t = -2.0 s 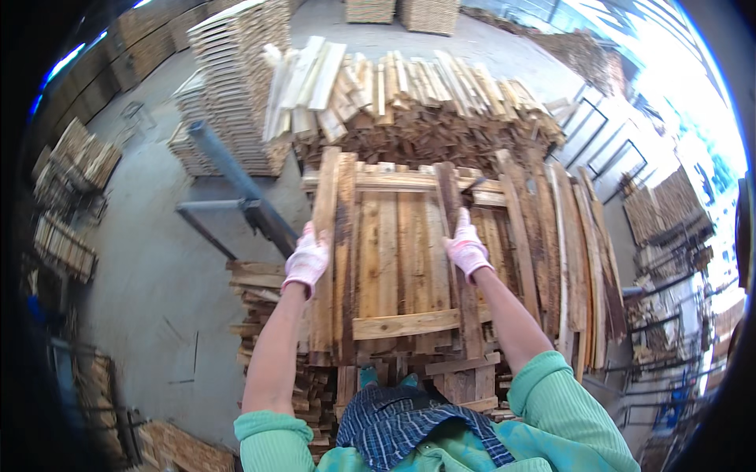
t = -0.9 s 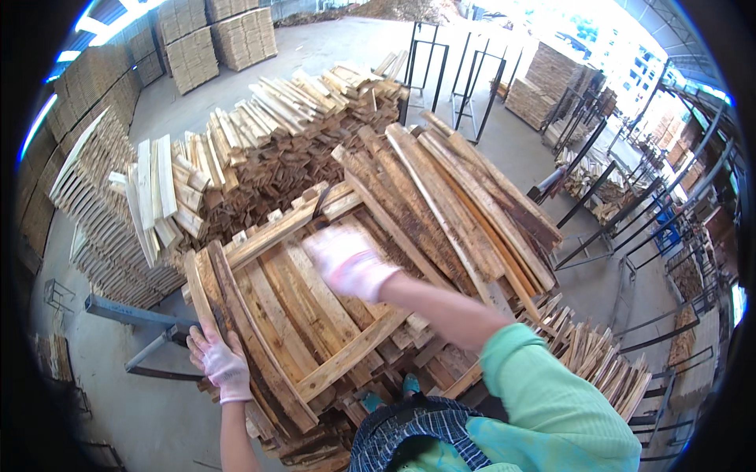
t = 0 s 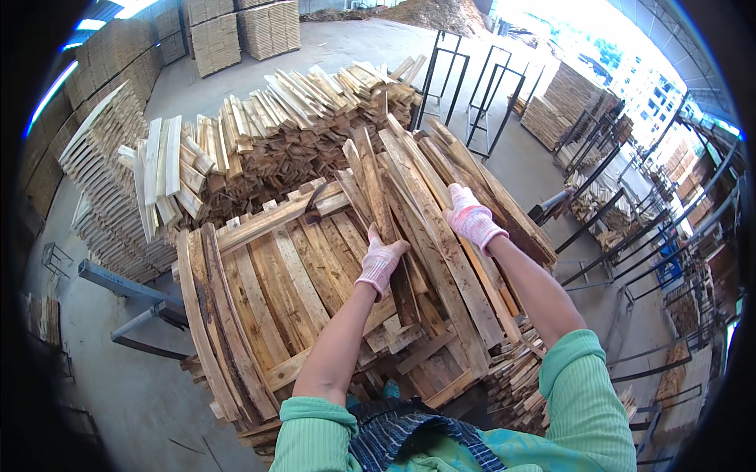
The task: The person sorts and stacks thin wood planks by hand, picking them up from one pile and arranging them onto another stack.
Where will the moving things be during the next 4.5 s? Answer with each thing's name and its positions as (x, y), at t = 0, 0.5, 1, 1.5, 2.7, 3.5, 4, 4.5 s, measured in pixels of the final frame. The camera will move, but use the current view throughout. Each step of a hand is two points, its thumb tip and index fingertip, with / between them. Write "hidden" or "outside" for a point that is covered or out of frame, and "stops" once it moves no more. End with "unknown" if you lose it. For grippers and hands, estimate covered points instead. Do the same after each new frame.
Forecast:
pinkish tan plank: hidden hidden (313, 292) (312, 251) (268, 299) (246, 310) stops
yellowish wood plank: (425, 230) (377, 230) (323, 250) (342, 254) (341, 260) (309, 288) (331, 279) (368, 301)
pale narrow plank: hidden hidden hidden hidden hidden hidden (464, 235) (381, 253)
left hand: (408, 243)/(373, 224) (342, 286)/(299, 259) (318, 289)/(301, 267) (317, 227)/(294, 223) (276, 290)/(249, 269) (326, 290)/(298, 264) (348, 273)/(312, 235) (373, 277)/(360, 263)
right hand: (443, 209)/(451, 186) (377, 238)/(385, 212) (314, 264)/(335, 228) (337, 255)/(350, 229) (334, 269)/(349, 235) (408, 244)/(410, 208) (452, 237)/(458, 196) (386, 273)/(395, 244)

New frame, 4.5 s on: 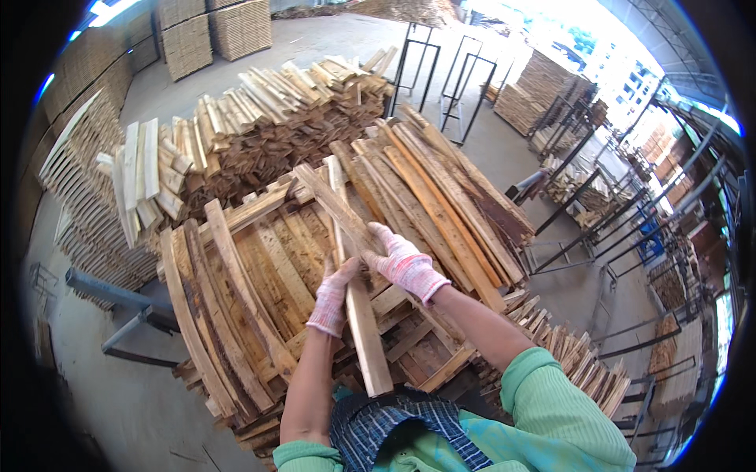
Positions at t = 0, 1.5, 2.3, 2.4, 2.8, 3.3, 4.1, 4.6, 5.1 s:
yellowish wood plank: (352, 283) (200, 349) (210, 348) (215, 339) (187, 317) stops
pale narrow plank: (360, 236) (221, 361) (234, 358) (236, 353) hidden hidden (222, 371) (222, 371) hidden
light brown plank: hidden (365, 232) (235, 307) (247, 300) (240, 293) stops
pale long plank: hidden hidden hidden hidden hidden (399, 241) (311, 287) (303, 285) (239, 324)
grey-beige plank: hidden hidden hidden hidden hidden hidden (290, 273) (261, 299) (261, 299)
orange plank with dark end: hidden hidden hidden hidden hidden hidden (365, 247) (360, 251) (311, 285)
left hand: (355, 259)/(340, 249) (174, 312)/(175, 307) (181, 313)/(186, 310) (188, 306)/(196, 304) (215, 281)/(203, 254) (405, 218)/(365, 222) (298, 258)/(260, 242) (309, 262)/(283, 241) (244, 312)/(222, 294)
right hand: (367, 255)/(374, 227) (366, 223)/(375, 214) (229, 288)/(254, 267) (241, 286)/(262, 269) (428, 224)/(451, 192) (431, 219)/(446, 184) (356, 231)/(361, 206) (340, 242)/(340, 209) (298, 289)/(287, 254)

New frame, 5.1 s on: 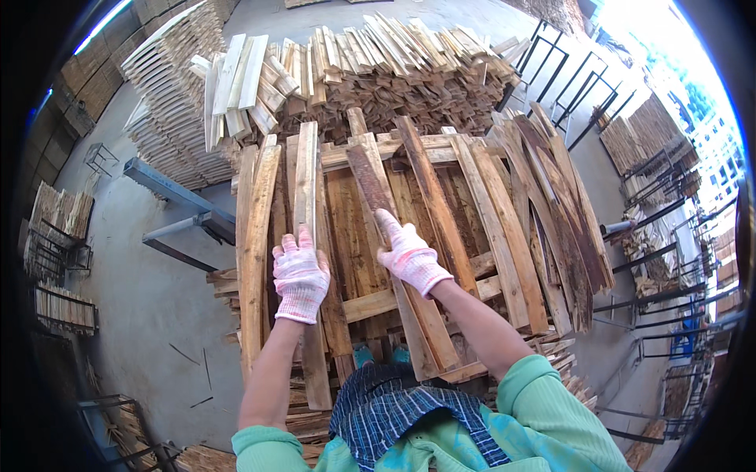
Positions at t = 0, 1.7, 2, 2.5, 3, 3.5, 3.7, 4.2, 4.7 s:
pale long plank: (307, 265) (305, 265) (305, 261) (305, 260) (306, 263) (294, 258) (301, 255) (300, 253) (303, 264)
orange plank with dark end: (399, 254) (410, 236) (368, 248) stops
reddish brown plank: (493, 230) (493, 230) (493, 230) (490, 224) (422, 226) (383, 243) stops
grey-brown plank: hidden hidden hidden hidden hidden hidden (553, 224) (554, 216) (516, 213)
right hand: (382, 252)/(383, 212) (395, 220)/(408, 198) (351, 229)/(360, 198) (492, 222)/(491, 196) (401, 214)/(416, 185) (448, 205)/(452, 188) (535, 209)/(542, 198) (543, 204)/(551, 184) (503, 211)/(509, 176)

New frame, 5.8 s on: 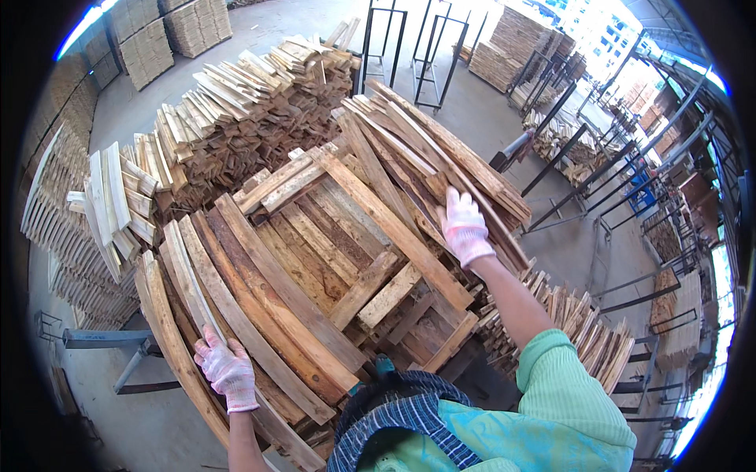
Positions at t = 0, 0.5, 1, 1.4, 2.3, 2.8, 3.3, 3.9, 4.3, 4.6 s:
short bark-covered wood scrap: (455, 206) (432, 192) (398, 222) (428, 34) hidden hidden hidden hidden hidden hidden
wide tan plank: hidden hidden (387, 226) (387, 226) (390, 196) (305, 264) (297, 270) stops
grey narrow plank: hidden hidden hidden hidden (388, 214) (388, 214) (416, 204) (378, 216) (311, 256) (315, 257)
right hand: (440, 210)/(454, 188) (422, 172)/(425, 159) (372, 200)/(378, 197) (360, 168)/(368, 157) (362, 172)/(349, 137) (264, 237)/(268, 217) (391, 177)/(389, 149) (374, 211)/(368, 173) (273, 240)/(280, 211) (370, 176)/(378, 145)

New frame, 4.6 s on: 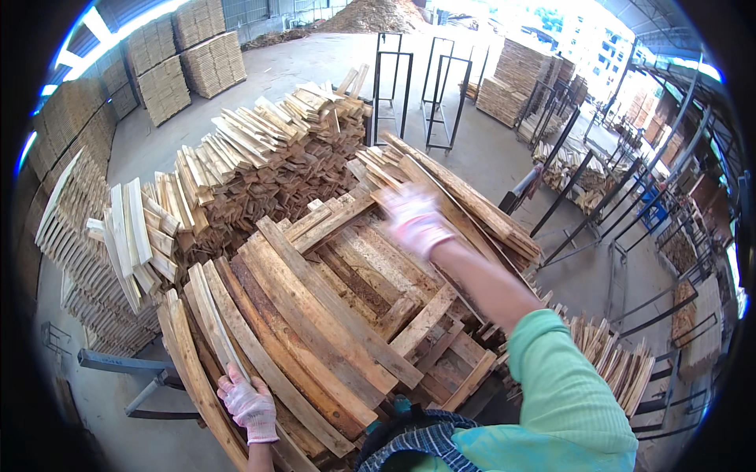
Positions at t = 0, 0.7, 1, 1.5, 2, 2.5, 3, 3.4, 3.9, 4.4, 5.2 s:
light tan plank: (463, 195) (461, 156) (445, 181) (370, 267) (347, 285) stops
dark orange barky plank: hidden hidden hidden hidden hidden (470, 213) (383, 266) (365, 279) stops
pale beige plank: hidden hidden hidden hidden hidden hidden hidden hidden (460, 220) (407, 228) (382, 261)
right hand: (389, 227)/(396, 197) (438, 149)/(449, 133) (435, 164)/(433, 150) (344, 252)/(343, 233) (352, 248)/(348, 225) (451, 212)/(463, 189) (362, 255)/(377, 238) (369, 250)/(378, 232) (446, 231)/(451, 200) (432, 247)/(430, 218) (372, 256)/(374, 242)

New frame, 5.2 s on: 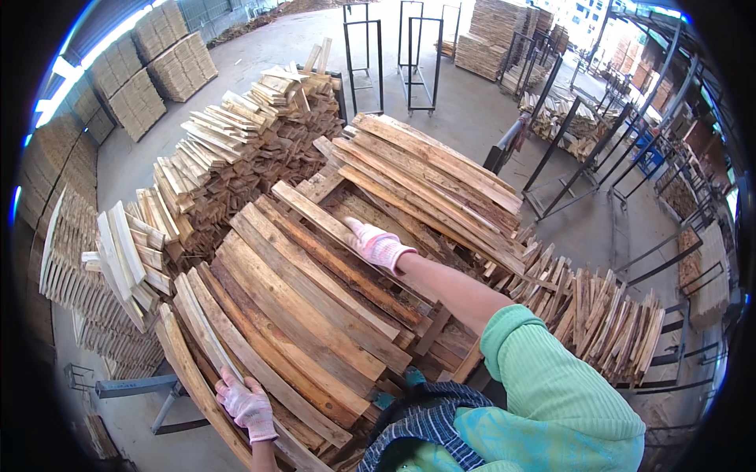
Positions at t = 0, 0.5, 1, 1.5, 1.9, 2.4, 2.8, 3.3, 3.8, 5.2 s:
yellowish wood plank: (195, 383) (195, 383) (195, 383) (195, 383) (195, 383) (195, 383) (195, 383) (195, 383) (213, 419) (362, 465)
pale narrow plank: hidden hidden hidden hidden hidden hidden hidden hidden (234, 410) (360, 456)
pale long plank: (236, 383) (240, 391) (251, 396) (272, 347) (266, 351) (266, 349) (277, 350) (279, 331) (291, 329) (207, 283)
thin weathered slat: (409, 237) (409, 237) (409, 237) (409, 237) (409, 237) (409, 226) (300, 286) (257, 354) (263, 339) (199, 287)
left hand: (245, 383)/(221, 369) (250, 384)/(226, 371) (246, 377)/(224, 366) (278, 332)/(255, 320) (272, 336)/(248, 321) (274, 335)/(250, 320) (273, 324)/(252, 315) (218, 347)/(203, 341) (202, 381)/(179, 367) outside
right hand: (344, 238)/(346, 222) (339, 252)/(345, 223) (338, 263)/(332, 227) (306, 325)/(298, 303) (431, 261)/(440, 241) (439, 272)/(441, 235) (392, 336)/(389, 296) (350, 399)/(345, 357) (282, 335)/(274, 294) (236, 263)/(208, 268)

